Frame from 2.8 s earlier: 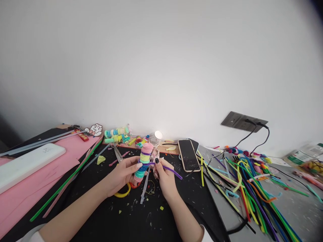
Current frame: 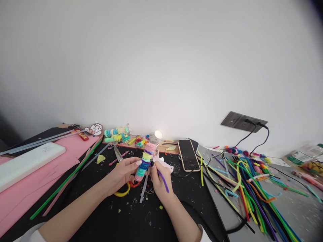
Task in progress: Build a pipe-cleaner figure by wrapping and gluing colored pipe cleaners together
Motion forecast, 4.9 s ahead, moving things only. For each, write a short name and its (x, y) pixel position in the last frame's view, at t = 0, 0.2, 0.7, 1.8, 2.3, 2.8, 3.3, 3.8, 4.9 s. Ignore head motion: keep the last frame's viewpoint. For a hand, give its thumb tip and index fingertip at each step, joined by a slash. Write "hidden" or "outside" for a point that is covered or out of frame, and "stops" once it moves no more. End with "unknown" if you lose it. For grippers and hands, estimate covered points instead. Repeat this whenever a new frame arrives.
striped pipe-cleaner figure: (145, 162) (145, 162) (145, 161) (143, 155) (137, 152) (133, 148) (134, 148) (134, 148) (144, 156)
purple pipe cleaner: (160, 173) (160, 174) (159, 174) (151, 185) (125, 166) (131, 168) (135, 173) (135, 173) (157, 182)
left hand: (143, 161)/(146, 163) (144, 166)/(147, 163) (146, 166)/(148, 161) (142, 163)/(142, 157) (137, 154)/(138, 153) (135, 152)/(134, 150) (136, 153)/(135, 149) (135, 153)/(135, 149) (143, 163)/(143, 156)
right hand: (152, 164)/(152, 176) (152, 165)/(153, 177) (152, 165)/(153, 177) (146, 172)/(144, 180) (159, 170)/(161, 158) (153, 166)/(153, 165) (151, 166)/(150, 167) unknown

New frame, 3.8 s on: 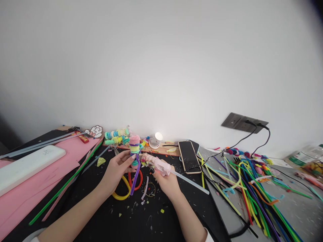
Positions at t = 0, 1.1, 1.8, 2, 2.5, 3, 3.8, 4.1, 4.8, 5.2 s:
striped pipe-cleaner figure: (135, 150) (145, 158) (145, 167) (145, 168) (143, 166) (143, 165) (144, 161) (143, 161) (135, 156) (137, 158)
purple pipe cleaner: (136, 176) (158, 185) (164, 174) (163, 172) (163, 172) (161, 171) (158, 168) (158, 169) (141, 161) (129, 158)
left hand: (136, 156)/(135, 152) (144, 165)/(144, 159) (145, 167)/(150, 167) (145, 168)/(150, 168) (142, 168)/(148, 168) (144, 166)/(148, 172) (143, 162)/(145, 169) (144, 164)/(144, 170) (136, 156)/(136, 166) (136, 156)/(141, 163)

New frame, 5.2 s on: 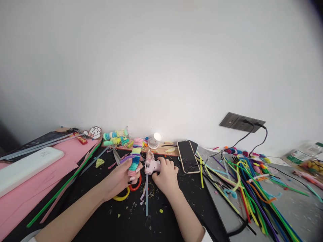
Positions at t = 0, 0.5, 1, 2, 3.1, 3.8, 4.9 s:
striped pipe-cleaner figure: (135, 158) (133, 155) (133, 155) (131, 154) hidden (142, 160) (143, 163)
purple pipe cleaner: (128, 158) (125, 154) (127, 155) (124, 150) (150, 171) (145, 162) (145, 164)
left hand: (135, 156)/(140, 163) (131, 154)/(131, 166) stops
right hand: (158, 172)/(158, 160) (150, 169)/(148, 164) (147, 170)/(145, 163) (149, 168)/(145, 159) (151, 173)/(151, 177) (152, 165)/(151, 174) (152, 165)/(151, 174)

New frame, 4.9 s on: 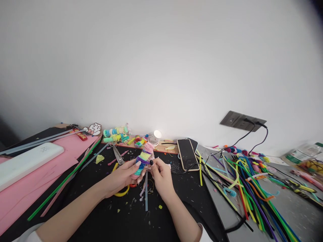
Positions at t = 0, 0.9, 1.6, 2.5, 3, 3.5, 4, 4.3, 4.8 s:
striped pipe-cleaner figure: (143, 160) (142, 159) (142, 159) (143, 158) (143, 157) (142, 157) (136, 154) stops
purple pipe cleaner: (144, 161) (144, 161) (144, 161) (144, 161) (144, 162) (142, 166) (131, 158) (126, 152) (130, 154)
left hand: (141, 162)/(145, 166) (139, 157)/(138, 169) (140, 158)/(139, 168) (141, 159)/(139, 169) (141, 160)/(144, 165) (140, 161)/(141, 163) (135, 155)/(142, 155) (133, 152)/(137, 156) (133, 152)/(132, 159)
right hand: (151, 162)/(151, 171) (150, 163)/(150, 170) (151, 161)/(152, 170) (150, 163)/(150, 171) (151, 164)/(149, 171) (147, 173)/(142, 177) (158, 171)/(157, 158) (156, 162)/(156, 156) (148, 168)/(148, 165)

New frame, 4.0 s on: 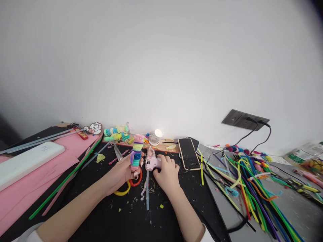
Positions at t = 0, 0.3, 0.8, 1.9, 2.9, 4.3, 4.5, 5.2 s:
striped pipe-cleaner figure: (136, 153) (134, 152) (134, 152) (133, 151) (139, 150) (144, 160) stops
purple pipe cleaner: (132, 157) (127, 151) (131, 153) (128, 152) (145, 167) (146, 164) stops
pink hot glue gun: (152, 161) (158, 155) (154, 161) (155, 160) stops
left hand: (136, 154)/(142, 154) (134, 152)/(137, 156) (134, 152)/(133, 158) (133, 151)/(134, 156) (138, 157)/(138, 153) (141, 158)/(142, 169) (140, 158)/(140, 171) (143, 163)/(147, 164)
right hand: (159, 170)/(157, 158) (157, 162)/(157, 155) (149, 167)/(149, 164) (151, 165)/(152, 166) (145, 173)/(147, 165) (151, 164)/(151, 171) stops

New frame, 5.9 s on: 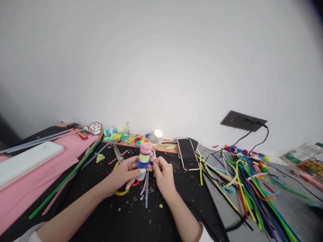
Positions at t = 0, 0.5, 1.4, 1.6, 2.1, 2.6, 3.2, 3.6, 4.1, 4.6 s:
striped pipe-cleaner figure: (144, 159) (143, 159) (137, 153) (137, 152) (134, 148) stops
purple pipe cleaner: (144, 164) (144, 163) (146, 162) (145, 162) (134, 155) (133, 156) stops
pink hot glue gun: (153, 157) (153, 157) (153, 157) (154, 161) (161, 156) (158, 159) (158, 158) (159, 156) (160, 156) (157, 153)
left hand: (147, 168)/(149, 163) (146, 165)/(148, 164) (141, 159)/(140, 156) (142, 158)/(140, 154) (136, 152)/(138, 154) stops
right hand: (153, 162)/(154, 169) (153, 162)/(154, 169) (163, 163)/(160, 157) (159, 169)/(159, 158) (156, 160)/(155, 157) (153, 163)/(151, 160) (153, 163)/(150, 157) (154, 162)/(151, 153) (154, 161)/(152, 152) (158, 161)/(157, 155)

